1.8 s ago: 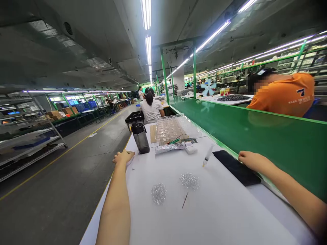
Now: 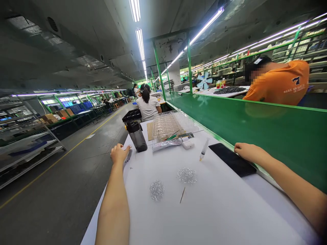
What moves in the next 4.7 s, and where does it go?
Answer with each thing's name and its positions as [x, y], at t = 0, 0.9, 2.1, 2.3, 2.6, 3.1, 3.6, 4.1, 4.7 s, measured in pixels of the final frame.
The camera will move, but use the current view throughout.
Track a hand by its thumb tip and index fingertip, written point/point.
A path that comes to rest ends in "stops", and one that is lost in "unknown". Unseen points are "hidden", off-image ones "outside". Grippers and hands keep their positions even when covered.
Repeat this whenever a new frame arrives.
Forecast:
roll of white tape: [124, 154] [126, 153] [119, 149] [120, 149] [124, 154] [127, 151] [128, 151] [129, 150] [127, 153]
left hand: [127, 147]/[125, 148] [132, 148]/[126, 148] [126, 144]/[114, 140] [126, 145]/[114, 142] [129, 147]/[118, 145] [132, 151]/[123, 149] [134, 150]/[122, 147] [133, 145]/[123, 147] [133, 148]/[125, 148]

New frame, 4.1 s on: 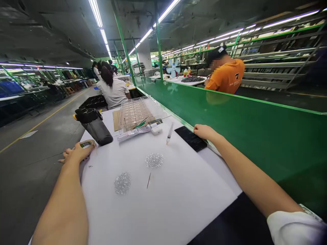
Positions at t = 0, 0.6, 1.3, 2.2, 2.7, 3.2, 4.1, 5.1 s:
roll of white tape: [87, 147] [84, 151] [70, 147] [80, 151] [84, 147] [84, 148] [85, 150] [82, 155]
left hand: [92, 140]/[79, 144] [93, 144]/[83, 145] [81, 140]/[55, 137] [86, 142]/[75, 144] [90, 146]/[79, 146] [89, 146]/[85, 143] [81, 148]/[75, 150] [93, 147]/[85, 148]

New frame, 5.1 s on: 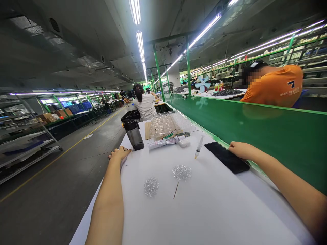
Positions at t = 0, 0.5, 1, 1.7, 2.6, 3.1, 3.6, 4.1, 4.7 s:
roll of white tape: [122, 155] [119, 150] [120, 149] [123, 151] [121, 155] [117, 147] [120, 153] stops
left hand: [130, 149]/[124, 149] [125, 145]/[118, 143] [125, 143]/[116, 142] [123, 146]/[118, 152] [129, 149]/[118, 149] [122, 141]/[110, 138] [125, 145]/[115, 146] [128, 149]/[121, 149] [125, 146]/[122, 151]

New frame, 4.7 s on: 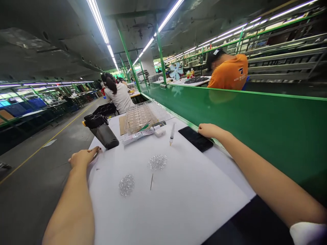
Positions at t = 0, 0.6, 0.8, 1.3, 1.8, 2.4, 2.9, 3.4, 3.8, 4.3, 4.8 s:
roll of white tape: [91, 155] [89, 154] [82, 150] [86, 150] [87, 149] [93, 153] [93, 154] [92, 154] [91, 159] [91, 160] [86, 151]
left hand: [95, 148]/[92, 154] [98, 146]/[84, 144] [92, 144]/[71, 141] [95, 144]/[77, 139] [94, 143]/[79, 139] [102, 153]/[89, 150] [101, 152]/[88, 152] [100, 150]/[86, 149] [100, 151]/[88, 154] [100, 151]/[86, 156] [93, 143]/[75, 141]

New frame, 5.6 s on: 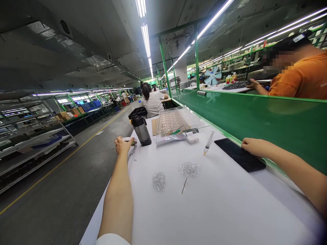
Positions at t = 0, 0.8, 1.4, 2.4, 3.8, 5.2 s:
left hand: [132, 138]/[123, 137] [134, 141]/[130, 140] [137, 144]/[131, 143] [132, 140]/[121, 136] [136, 145]/[127, 146] [134, 142]/[126, 141]

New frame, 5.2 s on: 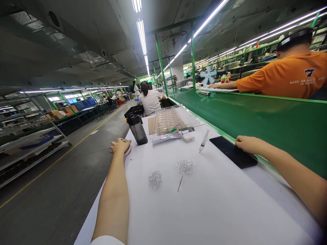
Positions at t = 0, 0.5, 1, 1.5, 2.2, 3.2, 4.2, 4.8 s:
left hand: [130, 141]/[122, 140] [128, 138]/[117, 135] [131, 143]/[125, 145] [133, 144]/[126, 142] [128, 137]/[115, 132] unknown

